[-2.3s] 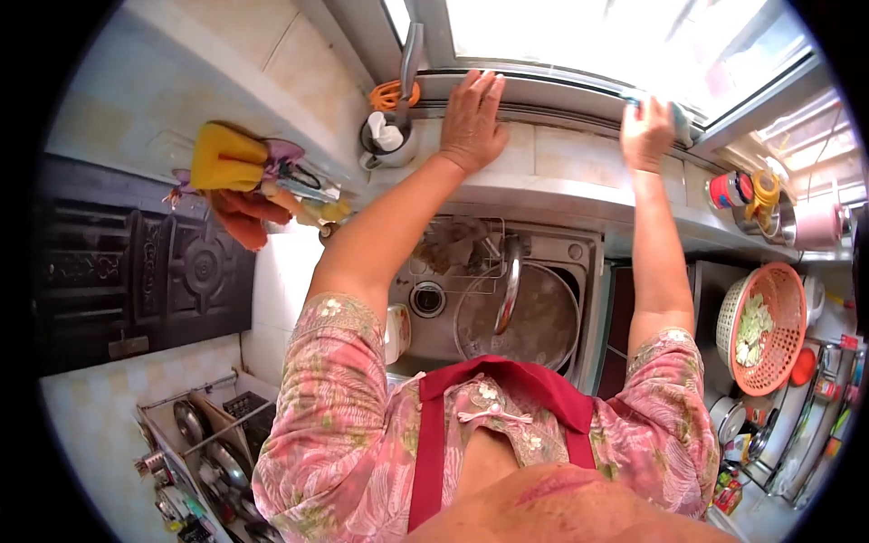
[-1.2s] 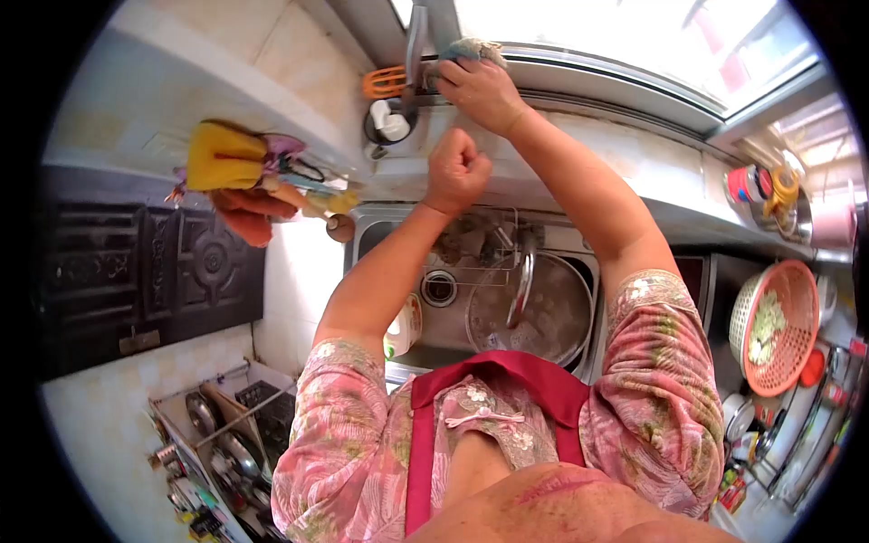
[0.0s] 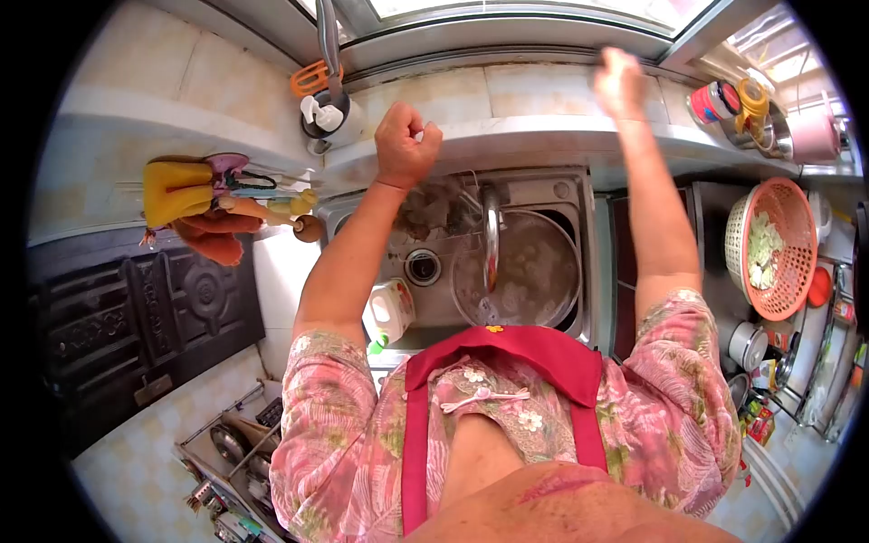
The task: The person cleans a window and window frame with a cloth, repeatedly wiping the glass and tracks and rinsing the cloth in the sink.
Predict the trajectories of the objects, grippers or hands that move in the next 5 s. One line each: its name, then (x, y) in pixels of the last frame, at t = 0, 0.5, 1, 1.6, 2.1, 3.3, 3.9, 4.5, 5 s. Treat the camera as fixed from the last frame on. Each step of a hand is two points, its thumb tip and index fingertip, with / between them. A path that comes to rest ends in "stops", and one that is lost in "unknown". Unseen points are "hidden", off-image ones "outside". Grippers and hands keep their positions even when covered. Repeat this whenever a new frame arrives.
blue and beige dishcloth: (618, 68) (666, 95) (401, 103) (370, 132) (422, 109) (505, 87) hidden hidden (521, 308)
gray scouring rag: (432, 209) (432, 209) (432, 209) (432, 209) (432, 209) (432, 209) (432, 209) (422, 209) (585, 126)
left hand: (431, 124)/(414, 131) (431, 125)/(411, 131) (439, 226)/(424, 233) (407, 253)/(394, 261) (383, 213)/(375, 217) (448, 114)/(430, 77) unknown
right hand: (603, 67)/(599, 58) (658, 96)/(662, 95) (401, 137)/(384, 123) (373, 152)/(356, 142) (422, 129)/(420, 119) (482, 131)/(504, 86) unknown

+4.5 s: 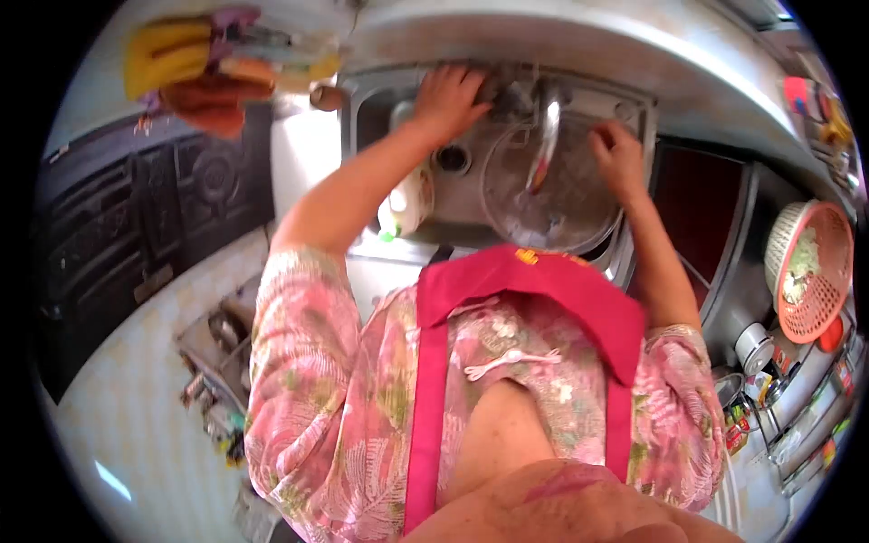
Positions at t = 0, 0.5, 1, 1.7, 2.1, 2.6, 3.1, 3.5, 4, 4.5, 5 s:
blue and beige dishcloth: hidden (555, 223) (555, 223) (555, 223) (555, 223) (555, 223) (554, 219) (540, 197) (518, 166) (523, 202) (537, 200)
gray scouring rag: (468, 88) (681, 46) (687, 7) (705, 18) outside (546, 21) (446, 91) (462, 89) stops
left hand: (486, 103)/(480, 86) (630, 20)/(620, 4) outside (550, 6)/outside (553, 4)/outside (548, 48)/(545, 22) (436, 122)/(409, 92) (508, 196)/(502, 192) (512, 172)/(511, 164) (508, 177)/(512, 180) (538, 165)/(545, 169)
right hand: (591, 135)/(595, 130) (695, 46)/(711, 33) (687, 3)/(689, 11) (706, 9)/(704, 6) outside (559, 25)/(544, 24) (554, 206)/(556, 191) (542, 176)/(542, 177) (547, 166)/(549, 141) (541, 188)/(538, 182) (543, 169)/(547, 167)

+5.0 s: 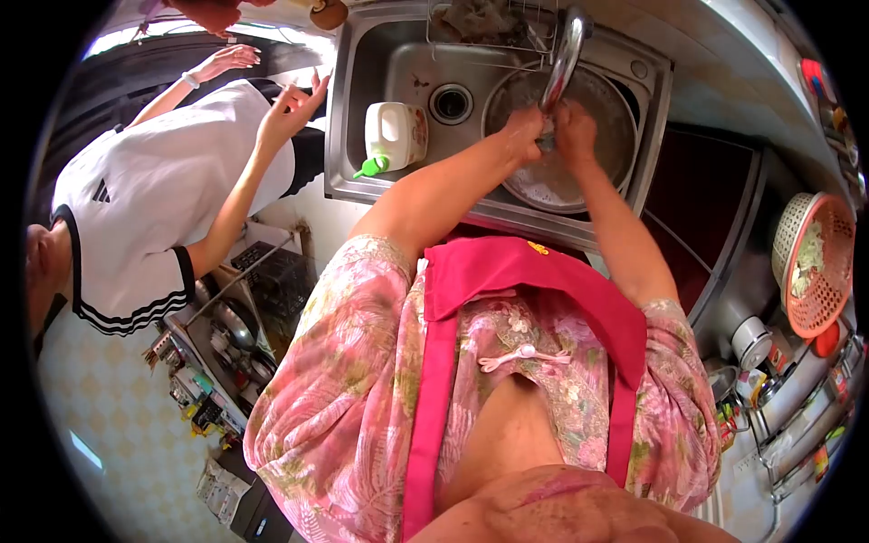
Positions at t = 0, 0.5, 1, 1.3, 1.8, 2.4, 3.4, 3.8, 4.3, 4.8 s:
blue and beige dishcloth: (547, 133) (548, 127) (542, 123) (538, 125) (560, 119) (571, 164) (600, 115) (607, 108) (657, 93) (668, 117)
left hand: (549, 102)/(555, 108) (523, 99)/(532, 106) (537, 98)/(542, 100) (521, 114)/(512, 98) (549, 121)/(557, 110) (573, 148)/(606, 133) (592, 130)/(586, 118) (620, 110)/(609, 97) (623, 95)/(623, 72) (630, 42)/(628, 54)
right hand: (553, 109)/(557, 109) (566, 121)/(564, 117) (552, 109)/(552, 101) (558, 139)/(562, 136) (592, 120)/(583, 119) (576, 160)/(572, 142) (604, 98)/(604, 88) (617, 104)/(621, 87) (685, 65)/(670, 49) (701, 81)/(687, 75)

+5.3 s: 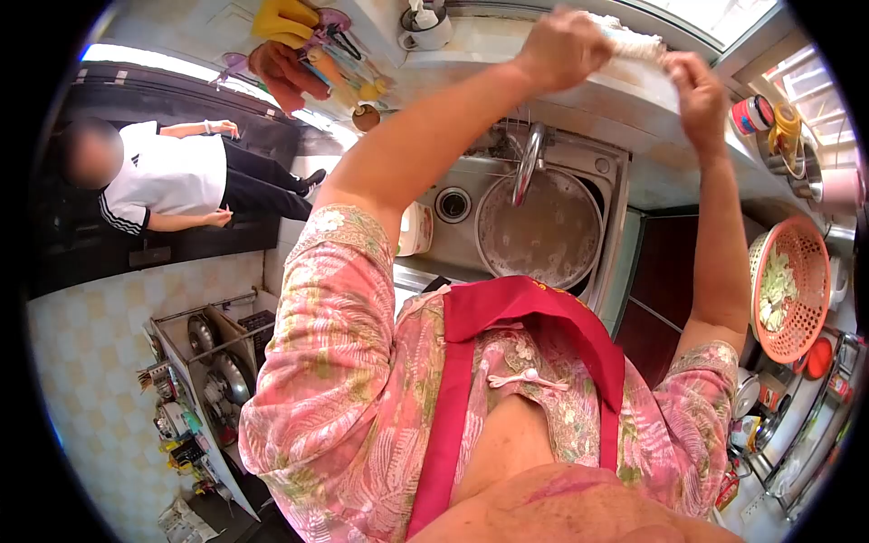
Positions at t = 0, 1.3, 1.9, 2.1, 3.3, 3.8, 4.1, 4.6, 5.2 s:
blue and beige dishcloth: (627, 42) (650, 87) (582, 67) (662, 95) (681, 115) (505, 58) (499, 63) (600, 92) (432, 104)
left hand: (602, 57)/(604, 43) (506, 97)/(507, 77) (521, 58)/(523, 47) (521, 58)/(525, 42) (524, 60)/(527, 43) (474, 121)/(472, 108) (421, 171)/(420, 157) (397, 213)/(396, 202) (377, 226)/(374, 218)
right hand: (674, 62)/(667, 59) (652, 107)/(666, 83) (579, 84)/(589, 58) (659, 106)/(674, 83) (659, 124)/(689, 103) (490, 82)/(494, 41) (503, 88)/(501, 48) (604, 111)/(601, 77) (441, 114)/(432, 108)

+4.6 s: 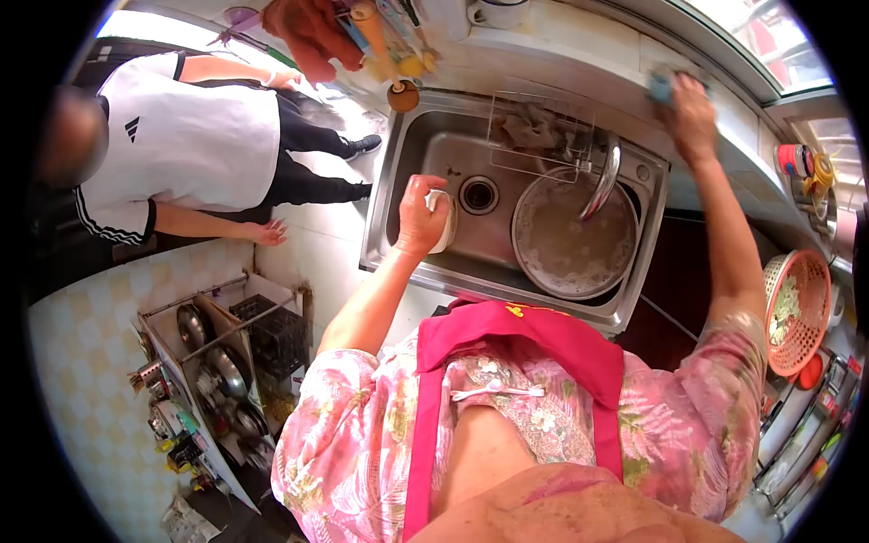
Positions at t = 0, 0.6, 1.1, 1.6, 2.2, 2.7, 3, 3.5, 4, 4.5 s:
blue and beige dishcloth: (669, 88) (481, 70) (697, 139) (716, 151) (688, 151) (715, 179) (783, 219) (723, 182) (684, 175) (738, 194)
left hand: (440, 196)/(439, 184) (414, 209)/(412, 200) (478, 178)/(478, 171) (633, 55)/(635, 45) (621, 57)/(629, 51) (620, 56)/(627, 52) (621, 56)/(629, 52) (624, 57)/(628, 51) (658, 86)/(660, 81) (646, 99)/(651, 92)
right hand: (669, 107)/(673, 74) (490, 83)/(480, 75) (703, 152)/(698, 146) (712, 145)/(718, 150) (686, 145)/(696, 146) (727, 175)/(731, 179) (785, 214)/(786, 218) (734, 177)/(728, 166) (690, 169)/(680, 162) (738, 182)/(739, 179)

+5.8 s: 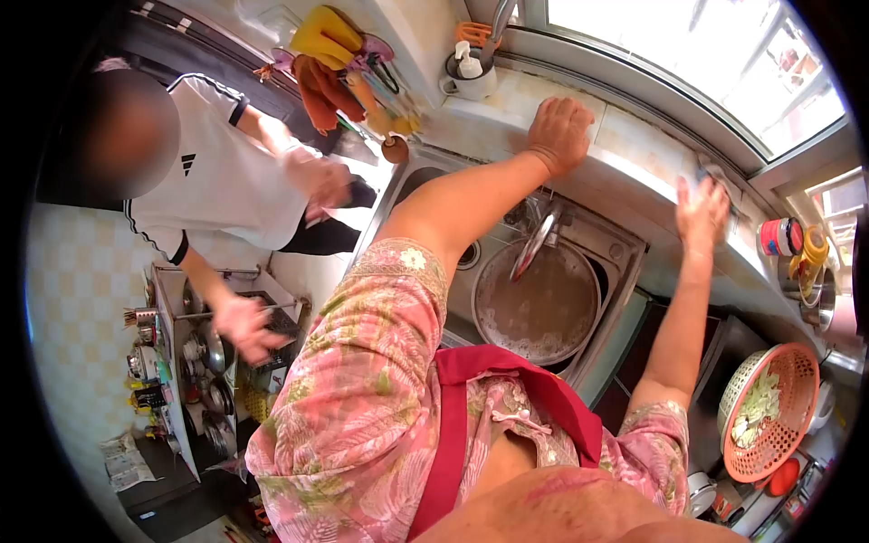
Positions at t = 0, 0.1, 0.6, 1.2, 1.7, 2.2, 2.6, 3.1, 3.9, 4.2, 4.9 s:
blue and beige dishcloth: (711, 185) (674, 154) (720, 193) (669, 159) (713, 173) (801, 85) (784, 76) hidden (694, 21) hidden hidden
right hand: (682, 179)/(709, 176) (639, 159)/(666, 150) (704, 191)/(720, 186) (664, 169)/(665, 161) (711, 182)/(718, 180) (803, 69)/(808, 79) (773, 66)/(776, 63) unknown

